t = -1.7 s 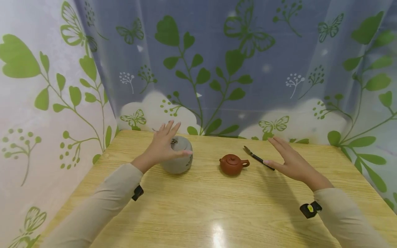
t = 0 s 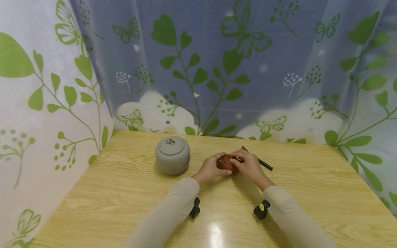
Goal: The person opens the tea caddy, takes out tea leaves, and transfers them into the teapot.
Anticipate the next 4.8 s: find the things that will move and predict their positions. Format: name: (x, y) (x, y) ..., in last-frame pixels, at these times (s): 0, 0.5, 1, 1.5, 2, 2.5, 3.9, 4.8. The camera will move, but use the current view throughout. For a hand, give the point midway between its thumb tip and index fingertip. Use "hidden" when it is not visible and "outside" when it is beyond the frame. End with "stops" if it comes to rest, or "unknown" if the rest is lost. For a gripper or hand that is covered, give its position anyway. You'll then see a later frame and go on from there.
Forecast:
small red clay teapot lid: (229, 160) (228, 160) (238, 156) (255, 163) (256, 172) stops
left hand: (227, 159) (227, 159) (227, 160) (227, 160) (227, 160) (227, 160) (216, 141) (161, 137)
right hand: (228, 156) (227, 155) (236, 152) (253, 159) (253, 167) (252, 170) (241, 152) (192, 141)

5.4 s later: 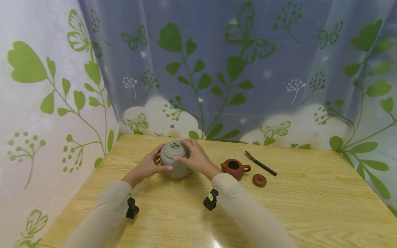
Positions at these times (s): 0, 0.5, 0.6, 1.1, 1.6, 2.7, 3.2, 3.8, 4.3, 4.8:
gray tea caddy lid: (176, 149) (175, 149) (176, 149) (176, 149) (176, 149) (200, 155) (207, 173) (204, 184) stops
right hand: (178, 148) (178, 148) (179, 148) (178, 147) (179, 146) (202, 152) (208, 170) (206, 180) stops

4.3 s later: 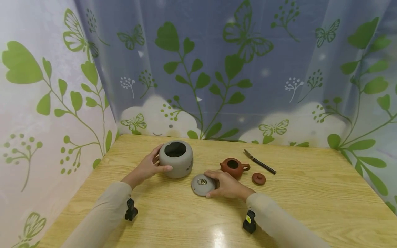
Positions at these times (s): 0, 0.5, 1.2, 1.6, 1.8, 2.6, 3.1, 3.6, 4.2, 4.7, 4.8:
dark long-handled tea scoop: (260, 162) (260, 162) (260, 162) (260, 162) (260, 162) (259, 162) (260, 162) (259, 161) (263, 156) (258, 146) (255, 145)
right hand: (205, 180) (205, 180) (214, 164) (238, 151) (251, 151) (261, 161) (259, 164) (261, 163) (263, 153) (258, 144) (254, 143)

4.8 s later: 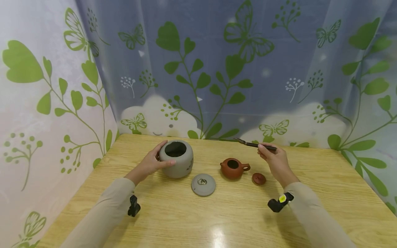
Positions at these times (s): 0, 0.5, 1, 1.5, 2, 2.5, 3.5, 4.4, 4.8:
dark long-handled tea scoop: (256, 145) (230, 146) (210, 145) (192, 145) (186, 148) (184, 148) (186, 149) (188, 148) (191, 146)
right hand: (255, 143) (234, 142) (213, 141) (195, 142) (186, 146) (183, 147) (184, 148) (190, 145) (195, 143)

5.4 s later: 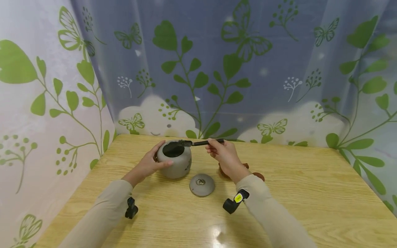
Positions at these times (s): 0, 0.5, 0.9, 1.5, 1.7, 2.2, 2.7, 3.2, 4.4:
dark long-handled tea scoop: (200, 143) (220, 141) (235, 142) (252, 154) (253, 157) (249, 159) (245, 158) (245, 158) (220, 145)
right hand: (208, 139) (227, 137) (241, 138) (256, 149) (256, 152) (251, 154) (245, 152) (244, 152) (222, 141)

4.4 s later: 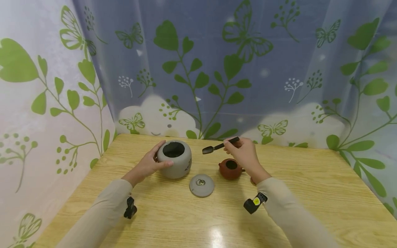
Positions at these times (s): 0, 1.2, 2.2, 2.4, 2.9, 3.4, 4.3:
dark long-handled tea scoop: (221, 145) (185, 148) (182, 150) (183, 150) (184, 150) (186, 149) (202, 145)
right hand: (223, 141) (185, 144) (181, 150) (182, 150) (185, 148) (189, 146) (207, 141)

